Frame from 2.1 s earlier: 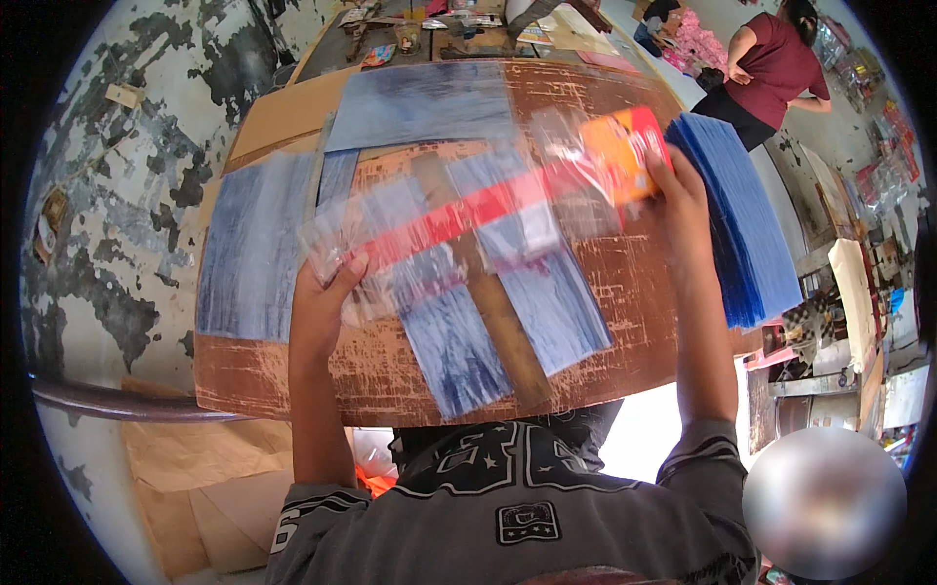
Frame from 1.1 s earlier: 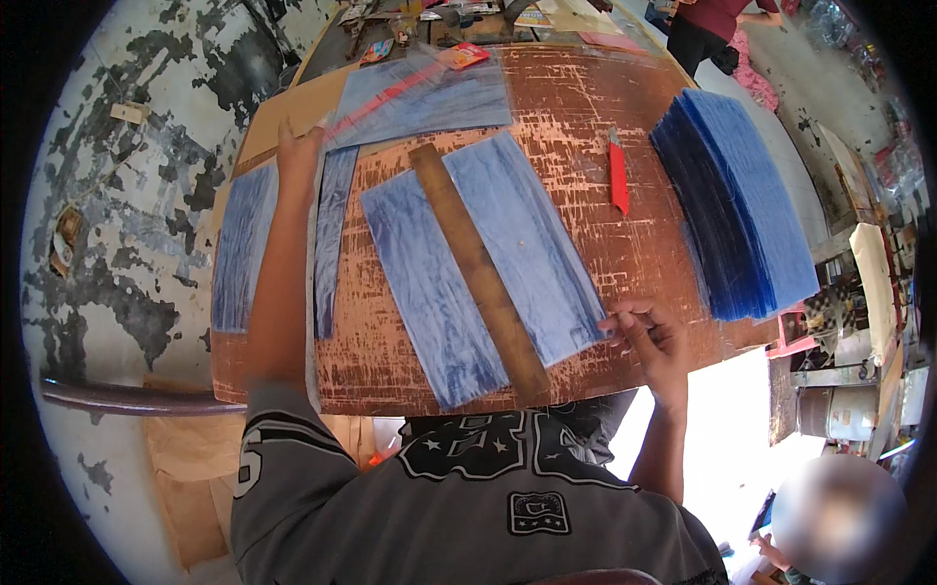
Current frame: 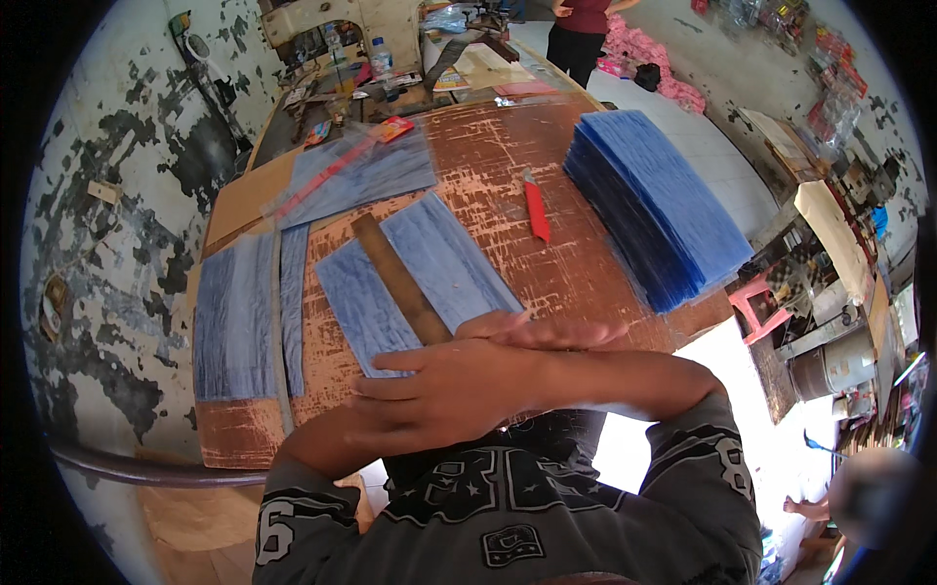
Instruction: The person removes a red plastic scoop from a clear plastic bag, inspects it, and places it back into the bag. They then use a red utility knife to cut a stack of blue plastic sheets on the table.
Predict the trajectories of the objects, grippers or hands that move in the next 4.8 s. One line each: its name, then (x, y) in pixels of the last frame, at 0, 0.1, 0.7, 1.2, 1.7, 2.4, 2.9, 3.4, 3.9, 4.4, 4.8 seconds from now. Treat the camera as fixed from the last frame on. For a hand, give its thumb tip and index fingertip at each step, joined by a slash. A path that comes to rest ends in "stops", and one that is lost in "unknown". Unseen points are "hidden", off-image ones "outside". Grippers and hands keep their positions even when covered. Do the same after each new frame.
red utility knife: (536, 208) (536, 208) (536, 208) (536, 208) (536, 208) (541, 201) (592, 323) (521, 395) stops
left hand: (576, 343)/(600, 347) (584, 334)/(604, 337) (531, 273)/(532, 253) (581, 239)/(580, 234) (450, 253)/(455, 232) (417, 302)/(387, 256) (415, 300)/(389, 256) unknown
right hand: (403, 439)/(357, 436) (372, 459)/(325, 453) (458, 320)/(436, 261) (282, 439)/(290, 403) (537, 225)/(545, 204) (537, 207)/(555, 185) (571, 349)/(571, 330) (502, 402)/(514, 394) (501, 406)/(515, 397) stops

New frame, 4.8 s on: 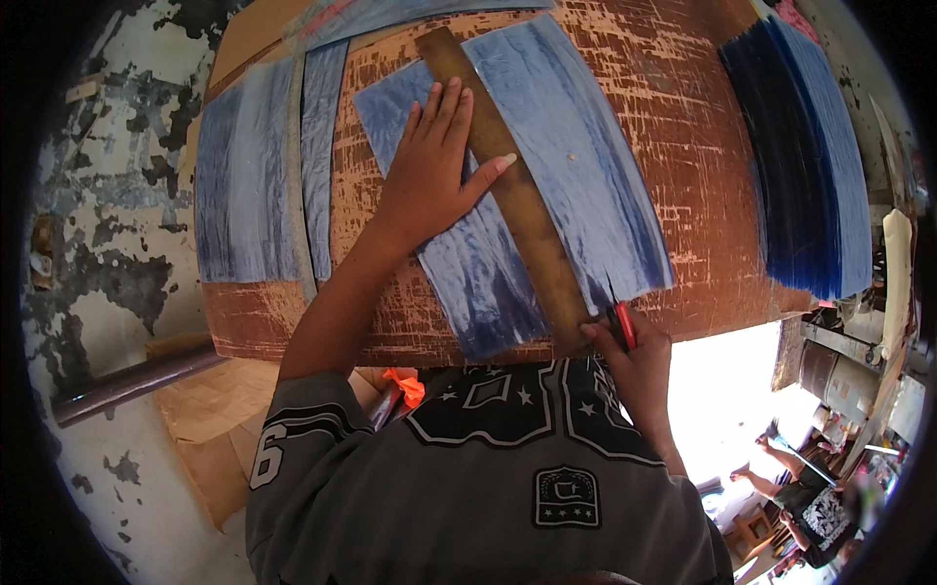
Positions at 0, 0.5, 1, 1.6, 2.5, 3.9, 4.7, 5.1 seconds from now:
red utility knife: (622, 322) (622, 322) (622, 322) (622, 322) (625, 320) (671, 255) (505, 66) (481, 63)
right hand: (589, 330)/(604, 326) (589, 331)/(600, 316) (589, 332)/(599, 316) (590, 329)/(602, 318) (592, 326)/(605, 324) (663, 276)/(672, 234) (527, 76)/(510, 41) (502, 71)/(492, 46)

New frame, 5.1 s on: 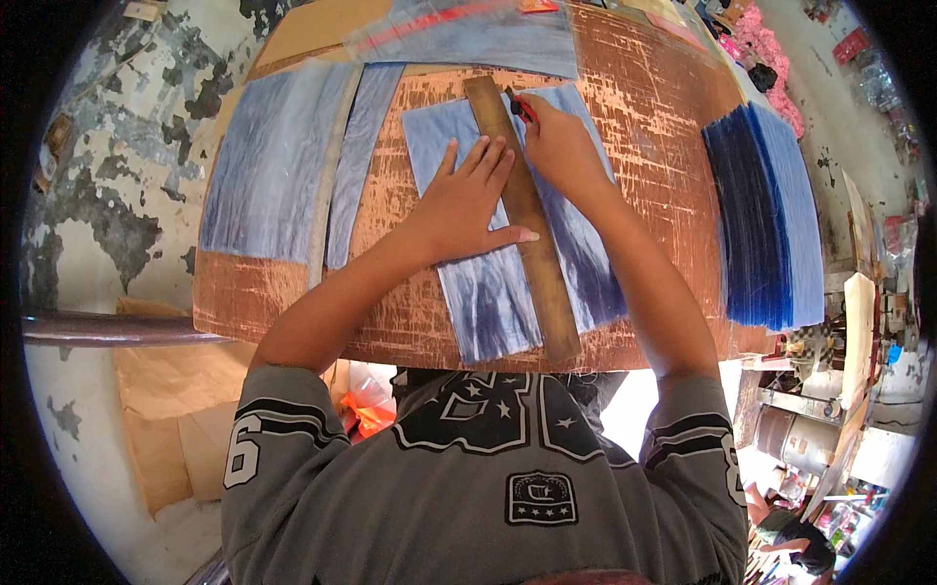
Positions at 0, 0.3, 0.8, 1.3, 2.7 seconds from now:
red utility knife: (523, 111) (515, 114) (525, 141) (547, 195) (600, 222)
right hand: (530, 122)/(525, 100) (519, 134)/(518, 101) (543, 155)/(530, 129) (562, 224)/(554, 183) (605, 218)/(595, 201)

